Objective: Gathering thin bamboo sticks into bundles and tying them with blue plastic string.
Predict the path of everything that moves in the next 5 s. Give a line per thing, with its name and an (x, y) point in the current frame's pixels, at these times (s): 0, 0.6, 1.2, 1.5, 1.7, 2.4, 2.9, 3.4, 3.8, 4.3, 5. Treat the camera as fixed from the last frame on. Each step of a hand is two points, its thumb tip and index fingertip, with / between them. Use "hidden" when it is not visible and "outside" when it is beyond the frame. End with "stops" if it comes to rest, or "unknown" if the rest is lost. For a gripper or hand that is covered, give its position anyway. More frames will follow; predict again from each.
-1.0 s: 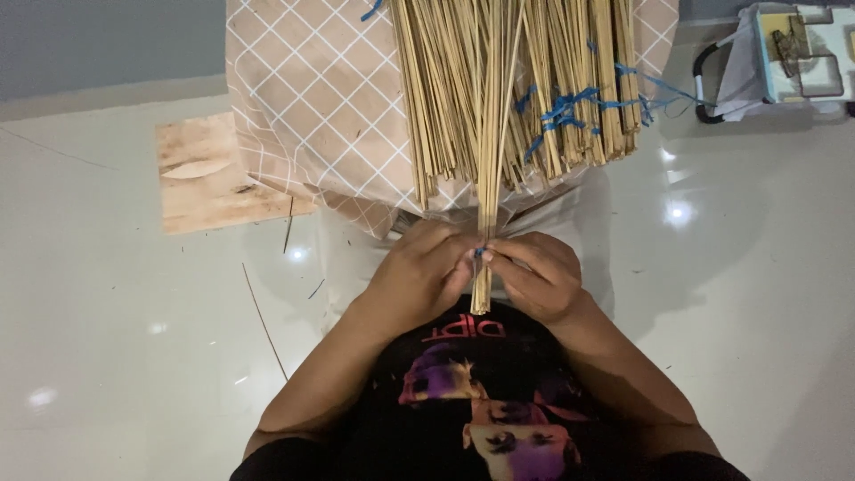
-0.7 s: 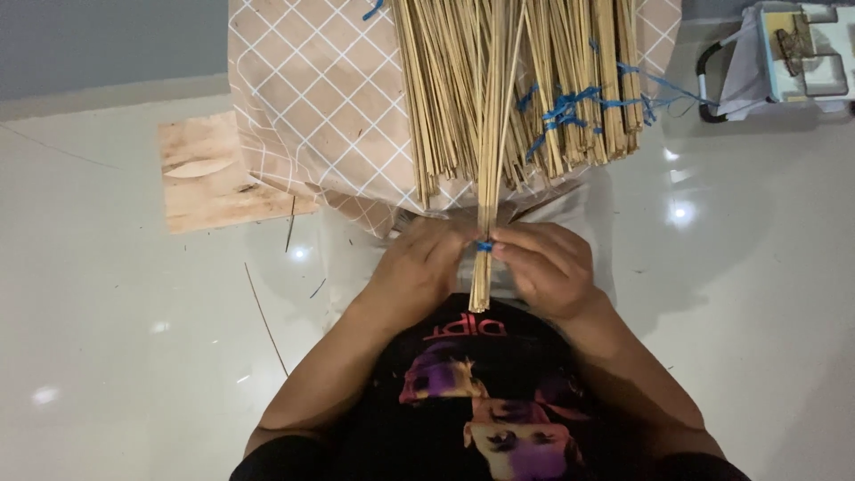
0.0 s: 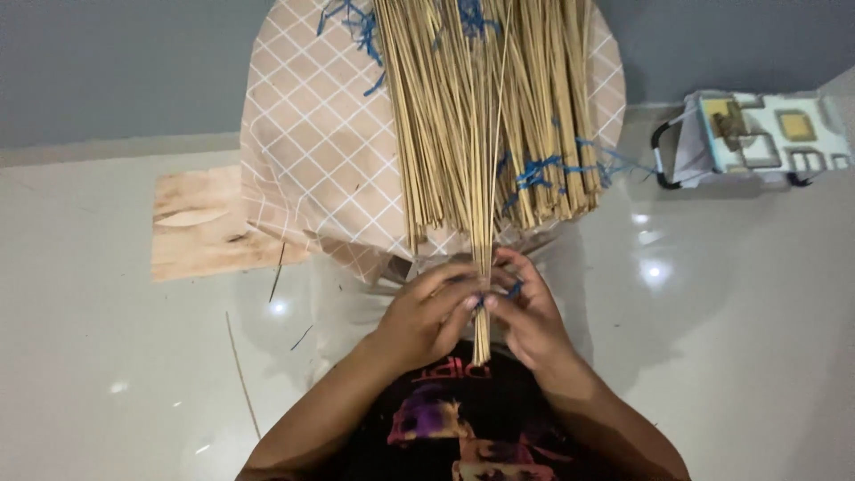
bamboo stick bundle tied with blue string: (481, 180) (258, 64) (314, 3) (322, 84) (473, 74) (554, 82) (566, 77) stops
small bunch of loose bamboo sticks: hidden hidden hidden hidden hidden hidden (391, 109) (377, 81) (354, 37) (543, 17) (575, 47)
left hand: (469, 297)/(480, 281) (364, 180)/(366, 169) (353, 132)/(338, 130) (421, 205)/(392, 215) (482, 270)/(474, 230) (424, 165)/(395, 162) (406, 179)/(396, 176) (388, 162)/(395, 165) (368, 167)/(379, 172) (454, 225)/(469, 221) (448, 222)/(459, 216)
right hand: (485, 298)/(497, 256) (494, 287)/(493, 258) (485, 297)/(478, 280) (493, 298)/(490, 254) (492, 290)/(477, 297) (572, 173)/(582, 143) (606, 162)/(617, 144) (576, 205)/(574, 182) (532, 219)/(529, 200) (473, 197)/(448, 191) (506, 193)/(490, 190)

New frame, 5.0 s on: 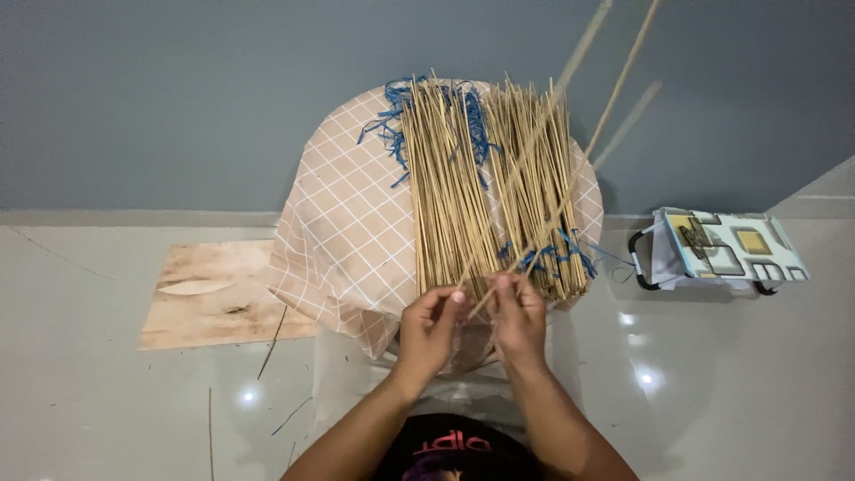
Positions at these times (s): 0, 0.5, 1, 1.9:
small bunch of loose bamboo sticks: (564, 171) (650, 252) (694, 286) (654, 190)
thin bamboo stick: hidden hidden (416, 196) (585, 166)
left hand: (462, 295)/(470, 291) (460, 301)/(464, 294) (418, 257)/(411, 249) (476, 297)/(487, 289)
right hand: (508, 275)/(494, 272) (611, 269)/(582, 267) (647, 267)/(612, 274) (510, 271)/(497, 273)

